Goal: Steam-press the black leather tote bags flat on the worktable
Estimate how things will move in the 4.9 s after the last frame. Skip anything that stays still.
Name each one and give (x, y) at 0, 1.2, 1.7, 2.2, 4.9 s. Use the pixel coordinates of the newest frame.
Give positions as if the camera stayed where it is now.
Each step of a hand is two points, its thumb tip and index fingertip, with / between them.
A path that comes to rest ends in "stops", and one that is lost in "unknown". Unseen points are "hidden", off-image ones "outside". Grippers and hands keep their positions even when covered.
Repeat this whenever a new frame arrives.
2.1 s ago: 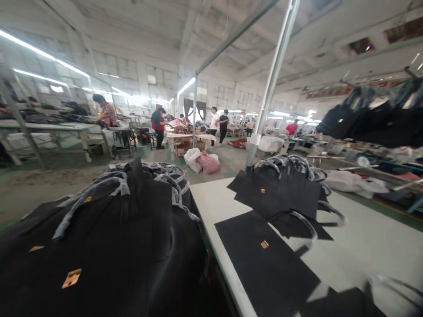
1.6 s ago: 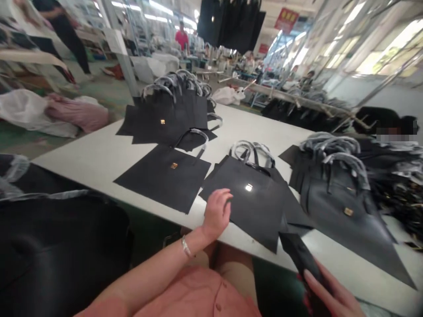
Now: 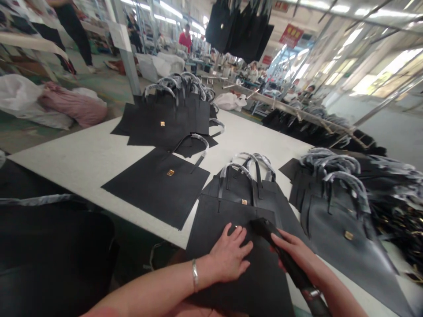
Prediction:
black handheld pressing tool: (286, 260) (240, 230) (271, 235) (249, 254) outside
black leather tote panel with gold clasp: (237, 255) hidden (233, 242) (233, 251) (178, 179)
black leather tote panel with gold clasp: (254, 201) (254, 201) (254, 201) (254, 201) (243, 214)
right hand: (271, 235)/(268, 231) (221, 210)/(219, 203) (268, 238)/(270, 227) (248, 256)/(247, 237) outside

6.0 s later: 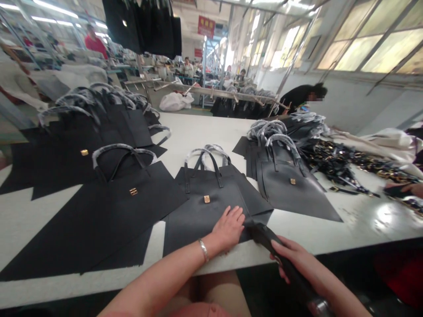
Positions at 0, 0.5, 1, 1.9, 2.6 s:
black handheld pressing tool: (286, 264) (287, 255) (282, 248) (274, 235) (267, 232)
black leather tote panel with gold clasp: (206, 216) (210, 229) (218, 255) (219, 252) (216, 253)
left hand: (244, 228)/(245, 218) (253, 249)/(253, 233) (242, 256)/(241, 232) stops
right hand: (270, 238)/(266, 236) (283, 248)/(282, 236) (264, 221)/(264, 223) (257, 218)/(256, 216) (248, 215)/(248, 211)

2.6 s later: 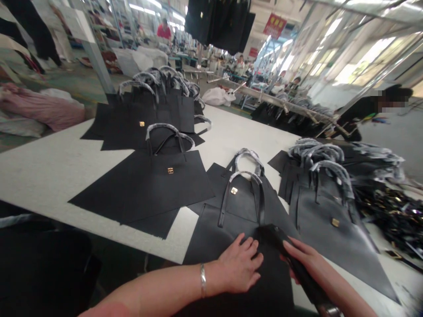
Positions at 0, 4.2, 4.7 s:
black handheld pressing tool: (299, 269) (309, 299) (276, 284)
black leather tote panel with gold clasp: (235, 262) (213, 257) (213, 253)
left hand: (263, 278)/(264, 255) (247, 244)/(247, 235) (235, 260)/(238, 238)
right hand: (280, 240)/(277, 235) (316, 312)/(303, 287) (265, 259)/(257, 248)

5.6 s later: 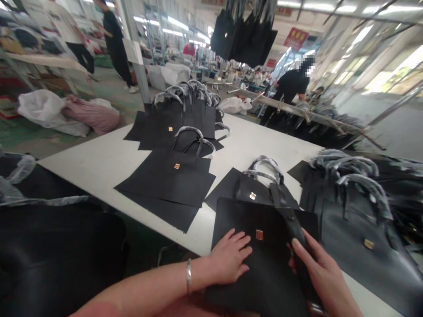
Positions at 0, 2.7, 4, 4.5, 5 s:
black handheld pressing tool: (301, 255) hidden hidden hidden outside
black leather tote panel with gold clasp: (261, 251) (177, 179) stops
black leather tote panel with gold clasp: (251, 194) (257, 214) hidden (273, 216) (270, 252)
left hand: (251, 272)/(254, 253) (294, 218)/(285, 211) unknown

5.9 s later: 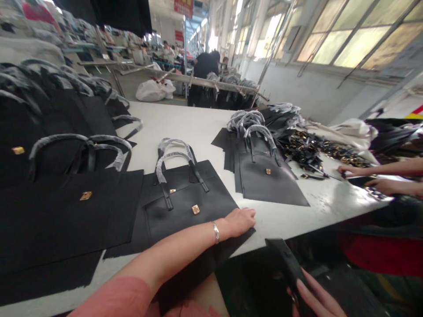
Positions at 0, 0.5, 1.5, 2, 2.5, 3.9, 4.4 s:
black handheld pressing tool: (288, 273) (296, 280) (291, 281) (293, 282) (285, 278) (251, 242) (239, 222)
black leather tote panel with gold clasp: (198, 229) (198, 230) (197, 231) (197, 231) (197, 234) (195, 253) (192, 246)
left hand: (251, 224)/(248, 226) (249, 223)/(246, 226) (251, 226)/(251, 228) (257, 235)/(254, 236) (242, 238)/(238, 218) (213, 239)/(213, 220) (211, 240)/(212, 220)

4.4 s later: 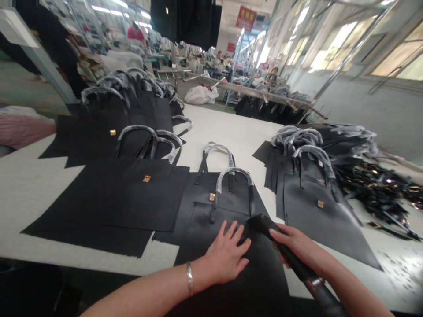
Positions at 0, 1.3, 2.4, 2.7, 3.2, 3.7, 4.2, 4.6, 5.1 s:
black handheld pressing tool: (291, 258) (264, 249) (244, 233) (230, 232) (216, 225) (209, 223) (223, 210) (225, 233) (247, 230)
black leather tote panel with gold clasp: (228, 260) (230, 259) (230, 256) (229, 252) (227, 249) (226, 247) (223, 253) (226, 253) (227, 255)
left hand: (250, 262)/(251, 240) (249, 261)/(249, 244) (226, 258)/(227, 247) (224, 258)/(224, 249) (224, 260)/(224, 249) (223, 260)/(220, 252) (206, 235)/(209, 222) (197, 216)/(195, 210) (200, 213)/(198, 206)
right hand: (265, 229)/(266, 232) (256, 238)/(253, 226) (230, 217)/(231, 212) (211, 218)/(212, 216) (200, 214)/(203, 217) (193, 212)/(199, 215) (205, 198)/(212, 191) (214, 225)/(219, 213) (237, 221)/(243, 211)

